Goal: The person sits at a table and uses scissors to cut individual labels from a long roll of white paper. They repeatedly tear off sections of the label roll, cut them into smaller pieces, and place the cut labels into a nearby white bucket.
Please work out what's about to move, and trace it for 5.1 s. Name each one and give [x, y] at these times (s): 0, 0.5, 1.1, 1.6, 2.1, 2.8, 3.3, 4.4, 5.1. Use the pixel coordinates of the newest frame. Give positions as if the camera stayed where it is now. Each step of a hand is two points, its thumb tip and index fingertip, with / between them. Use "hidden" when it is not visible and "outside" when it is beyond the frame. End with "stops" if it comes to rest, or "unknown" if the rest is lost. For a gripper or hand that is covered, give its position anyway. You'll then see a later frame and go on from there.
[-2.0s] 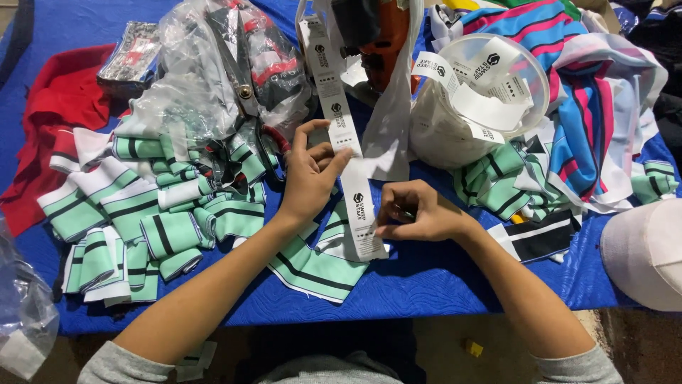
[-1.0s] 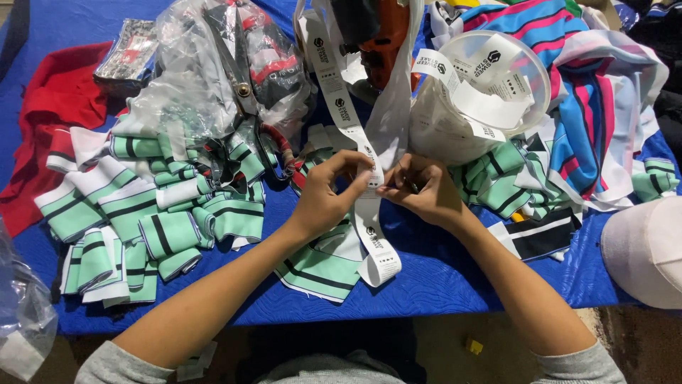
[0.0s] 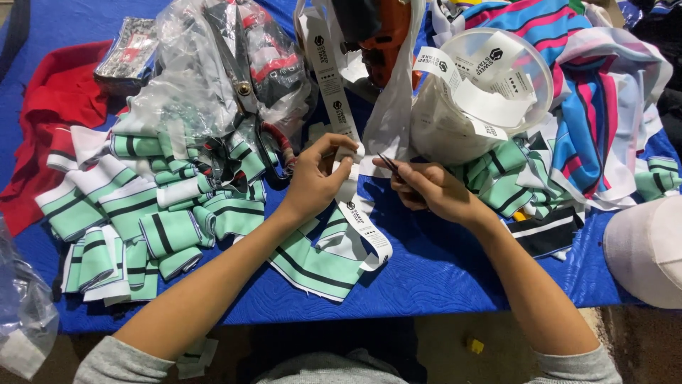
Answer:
long white printed label strip: [343, 126] [357, 128] [360, 136] stops
small dark thread snips: [392, 167] [380, 174] [377, 184] [378, 184] hidden hidden hidden hidden hidden
left hand: [351, 160]/[356, 148] [364, 179]/[365, 145] [366, 198]/[374, 161] [367, 199]/[375, 161] [370, 200]/[375, 160] [369, 200]/[375, 161] [369, 200]/[375, 161] [369, 205]/[376, 163] [368, 206]/[375, 166]
right hand: [403, 166]/[377, 171] [392, 170]/[372, 186] [382, 181]/[379, 204] [380, 182]/[393, 208] [383, 184]/[376, 203] [381, 183]/[387, 210] [376, 182]/[392, 210] [376, 184]/[397, 209] [374, 184]/[398, 209]

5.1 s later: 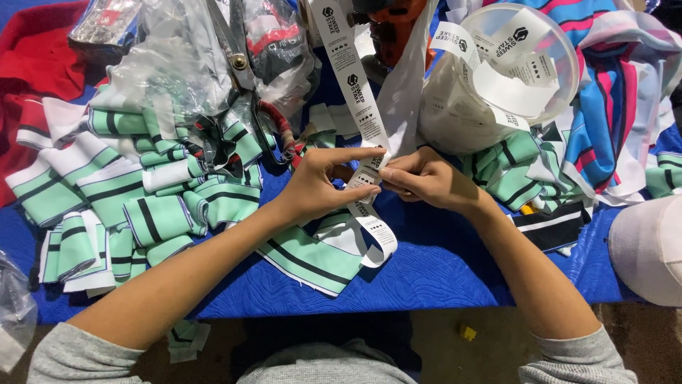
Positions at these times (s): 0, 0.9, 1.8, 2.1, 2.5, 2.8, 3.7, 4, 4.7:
long white printed label strip: [368, 119] [366, 118] [344, 97] [338, 93] [342, 70] stops
small dark thread snips: hidden hidden [390, 154] [385, 174] [429, 134] [413, 142] [395, 168] [395, 166] hidden
cut length of white labels: hidden hidden [364, 207] [368, 205] [380, 164] [369, 183] [359, 158] [359, 155] [538, 32]
left hand: [372, 195]/[382, 152] [375, 196]/[384, 153] [367, 163]/[360, 113] [366, 159]/[354, 108] [381, 179]/[383, 156] [370, 170]/[370, 165] [353, 143]/[344, 127] [355, 148]/[340, 109] [534, 20]/outside
right hand: [380, 172]/[405, 200] [374, 172]/[403, 199] [392, 146]/[393, 179] [368, 181]/[361, 183] [420, 138]/[394, 119] [397, 144]/[384, 139] [385, 177]/[366, 178] [386, 172]/[370, 181] [388, 159]/[385, 186]

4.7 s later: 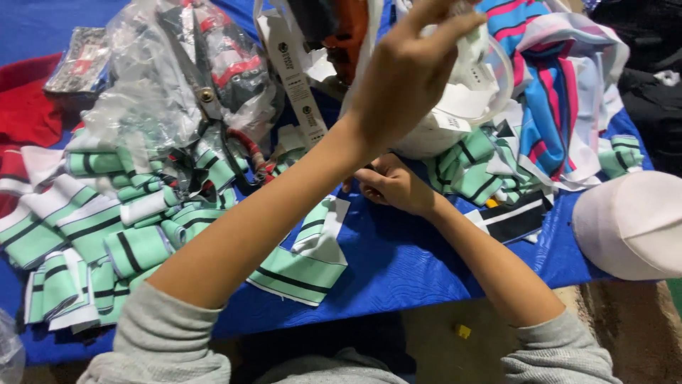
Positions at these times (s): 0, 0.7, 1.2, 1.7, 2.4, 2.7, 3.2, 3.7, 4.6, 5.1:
long white printed label strip: [298, 91] [298, 91] [298, 91] [298, 91] [315, 122] [316, 115] [302, 113] [299, 116] [306, 105] [302, 100]
small dark thread snips: hidden hidden hidden [382, 139] [378, 154] [391, 147] [379, 160] [363, 172] [347, 176] [342, 180]
cut length of white labels: [467, 43] [465, 70] [439, 87] [439, 87] [439, 87] [439, 87] [439, 87] [439, 87] hidden hidden
left hand: [451, 35]/[478, 17] [523, 82]/[458, 106] [506, 132]/[420, 145] [368, 134]/[350, 130] [373, 234]/[363, 223] [333, 178]/[310, 155] [323, 170]/[322, 152] [321, 172]/[324, 152] [334, 191]/[340, 156] [331, 197]/[336, 162]
right hand: [351, 170]/[353, 195] [358, 161]/[360, 190] [360, 157]/[362, 192] [367, 145]/[360, 165] [345, 172]/[350, 164] [352, 167]/[358, 155] [346, 181]/[354, 168] [341, 182]/[337, 179] [354, 182]/[348, 196] [349, 182]/[356, 203]

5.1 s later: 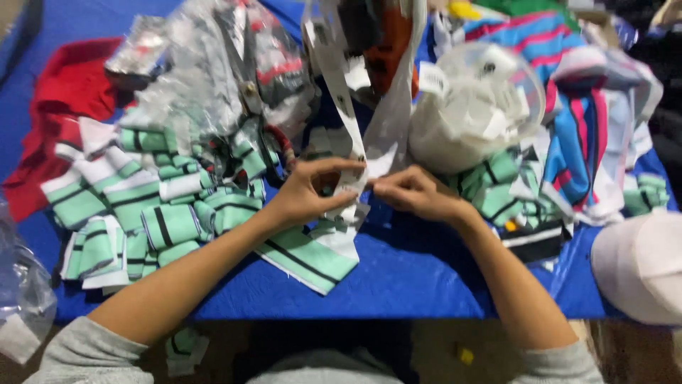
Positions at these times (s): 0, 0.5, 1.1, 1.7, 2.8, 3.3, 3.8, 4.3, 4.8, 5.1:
long white printed label strip: [343, 105] [343, 114] [343, 123] stops
right hand: [376, 187]/[380, 208] [370, 190]/[366, 207] [371, 193]/[391, 217] [369, 192]/[389, 215] [369, 191]/[395, 214] [370, 190]/[391, 214] stops

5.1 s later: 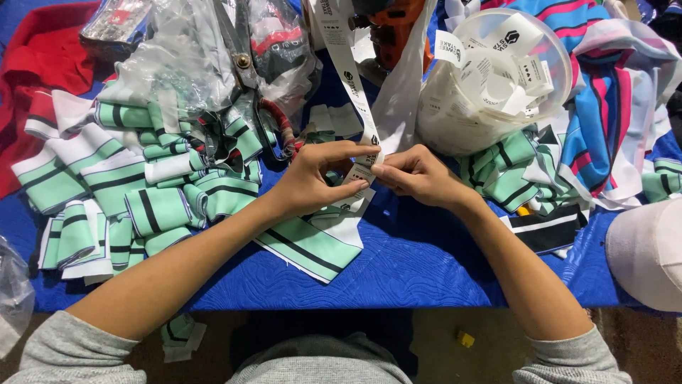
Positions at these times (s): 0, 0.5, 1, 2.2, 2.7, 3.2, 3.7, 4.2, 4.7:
long white printed label strip: [356, 92] [341, 93] [339, 95] [340, 101] [339, 101] [340, 102] [337, 99] [337, 98] [335, 80]
small dark thread snips: hidden [380, 153] [410, 147] [366, 155] [364, 155] [364, 154] [370, 149] [401, 155] [415, 148]
short cut length of white labels: hidden [358, 181] [358, 177] [353, 181] [352, 181] [353, 181] [354, 179] [354, 175] [374, 156]
left hand: [363, 188]/[377, 150] [364, 174]/[369, 131] [367, 171]/[368, 130] [360, 156]/[367, 146] [360, 159]/[367, 148] [358, 160]/[365, 145] [361, 157]/[366, 146] [361, 157]/[364, 138] [372, 164]/[363, 157]
right hand: [374, 171]/[396, 194] [387, 149]/[398, 180] [376, 164]/[388, 160] [369, 162]/[362, 143] [367, 161]/[359, 145] [368, 160]/[361, 145] [372, 152]/[365, 139] [370, 159]/[378, 149] [387, 139]/[396, 136]

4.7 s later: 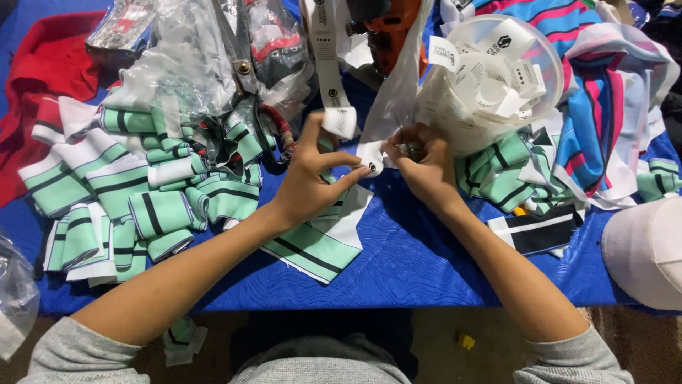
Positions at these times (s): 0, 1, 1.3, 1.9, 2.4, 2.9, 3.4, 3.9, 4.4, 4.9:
long white printed label strip: [331, 85] [352, 69] [352, 69] [353, 96] [355, 103] [351, 108] [353, 115] [342, 114] [344, 124] [360, 130]
small dark thread snips: [411, 150] [406, 156] [402, 153] [394, 147] [391, 151] [402, 164] [412, 148] [397, 177] [398, 187] [414, 156]
short cut length of white labels: [371, 159] [475, 84] stops
left hand: [368, 166]/[360, 160] [510, 69]/[491, 71] [478, 112]/[462, 89] [367, 191]/[364, 180] [377, 216]/[374, 196] [356, 149]/[337, 115] [366, 168]/[357, 141] [341, 140]/[328, 118] [343, 139]/[327, 111] [371, 189]/[363, 155]
right hand: [384, 142]/[393, 139] [384, 152]/[394, 150] [386, 147]/[388, 141] [380, 147]/[384, 140] [369, 157]/[382, 137] [369, 179]/[376, 137] [389, 159]/[392, 148] [369, 195]/[377, 175] [370, 205]/[377, 181] [379, 171]/[403, 163]

